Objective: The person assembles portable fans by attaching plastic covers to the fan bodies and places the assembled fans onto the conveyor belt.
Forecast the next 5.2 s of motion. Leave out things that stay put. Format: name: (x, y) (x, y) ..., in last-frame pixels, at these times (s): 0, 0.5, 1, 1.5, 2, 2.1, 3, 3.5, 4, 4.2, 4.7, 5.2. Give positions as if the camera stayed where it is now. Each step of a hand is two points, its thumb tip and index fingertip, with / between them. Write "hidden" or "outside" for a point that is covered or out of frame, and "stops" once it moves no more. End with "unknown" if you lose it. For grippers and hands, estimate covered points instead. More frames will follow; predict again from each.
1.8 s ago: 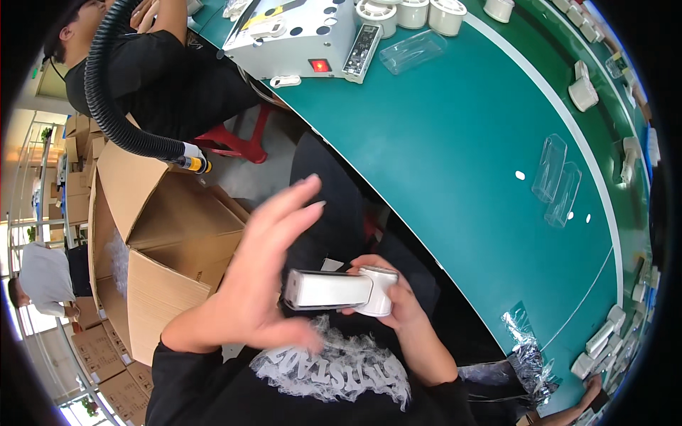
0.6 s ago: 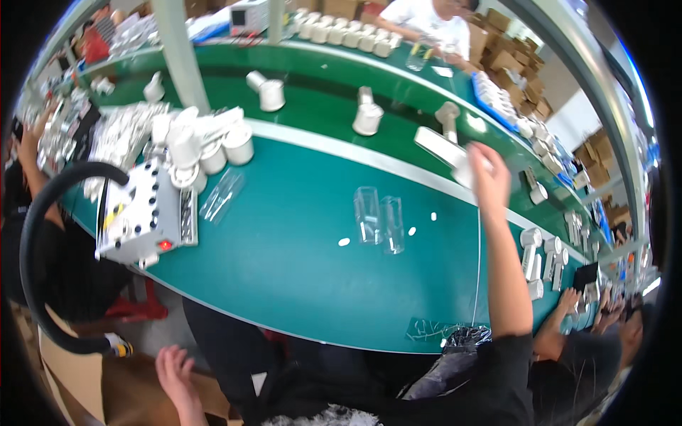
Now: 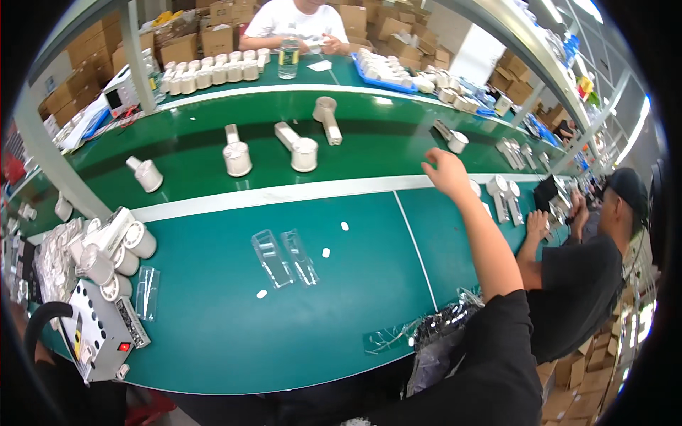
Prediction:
white portable fan: (327, 117) (331, 128) (370, 250) (401, 324) outside outside outside outside outside outside outside (382, 142)
clear plastic cover: (272, 258) (272, 258) (274, 254) (223, 364) (210, 409) (209, 415) outside outside outside outside outside hidden
left hand: outside outside (277, 235)/(248, 240) (235, 381)/(210, 343) (166, 425)/outside outside outside outside outside outside outside (339, 274)/(295, 237)
right hand: (415, 164)/(418, 155) (354, 139)/(343, 135) (408, 241)/(381, 215) (440, 308)/(440, 273) outside/(296, 421) outside/(290, 422) outside/(186, 420) outside/(242, 419) outside/(266, 417) outside/(285, 418) outside/(325, 418) (390, 137)/(411, 140)

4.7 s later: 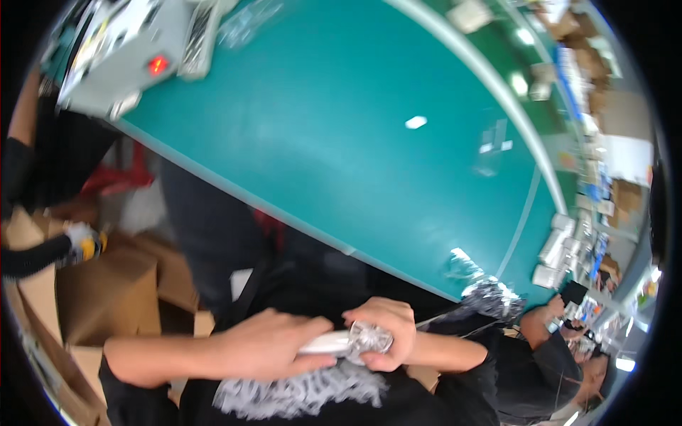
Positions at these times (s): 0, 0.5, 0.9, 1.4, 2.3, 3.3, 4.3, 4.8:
white portable fan: (350, 342) (580, 135) (532, 80) stops
white portable fan: (541, 80) (541, 80) (545, 70) (468, 174) (145, 242) (272, 290) (339, 360) (356, 349)
clear plastic cover: (491, 145) (491, 145) (403, 209) hidden hidden hidden (302, 357) (326, 352)
left hand: (337, 367)/(328, 336) (496, 182)/(487, 114) (384, 254)/(397, 170) (138, 200)/(131, 200) (100, 257)/(102, 239) (200, 282)/(203, 263) (323, 395)/(326, 339) (337, 371)/(341, 332)
right hand: (361, 355)/(357, 313) (566, 131)/(569, 150) (532, 87)/(530, 76) (473, 179)/(474, 155) (140, 251)/(152, 232) (261, 328)/(248, 293) (348, 358)/(347, 338) (362, 355)/(357, 317)

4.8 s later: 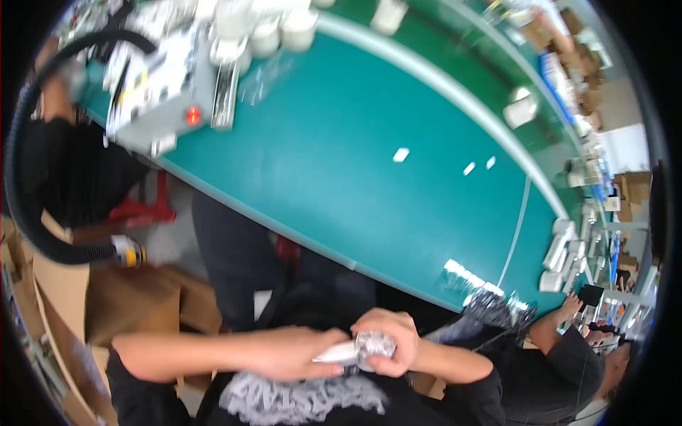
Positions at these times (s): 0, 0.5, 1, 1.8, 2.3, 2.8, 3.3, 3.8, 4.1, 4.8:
white portable fan: (360, 349) (462, 55) (437, 40) stops
white portable fan: (558, 242) (558, 242) (558, 242) (558, 242) (539, 230) (361, 321) (165, 247) (191, 260) (198, 264) (271, 302)
clear plastic cover: (266, 78) (266, 78) (266, 78) hidden hidden hidden hidden (154, 296) (154, 295) (214, 309)
left hand: (343, 371)/(349, 340) (297, 293)/(296, 257) (270, 281)/(269, 263) (218, 231)/(231, 204) (153, 227)/(151, 225) (168, 242)/(165, 235) (132, 268)/(146, 231) (132, 289)/(145, 248) (135, 291)/(149, 249) (238, 329)/(233, 297)
right hand: (367, 357)/(361, 323) (451, 53)/(472, 60) (341, 93)/(326, 71) (558, 209)/(556, 183) (546, 242)/(556, 222) (373, 341)/(394, 299) (174, 245)/(176, 247) (199, 236)/(191, 260) (199, 244)/(195, 262) (285, 324)/(266, 279)

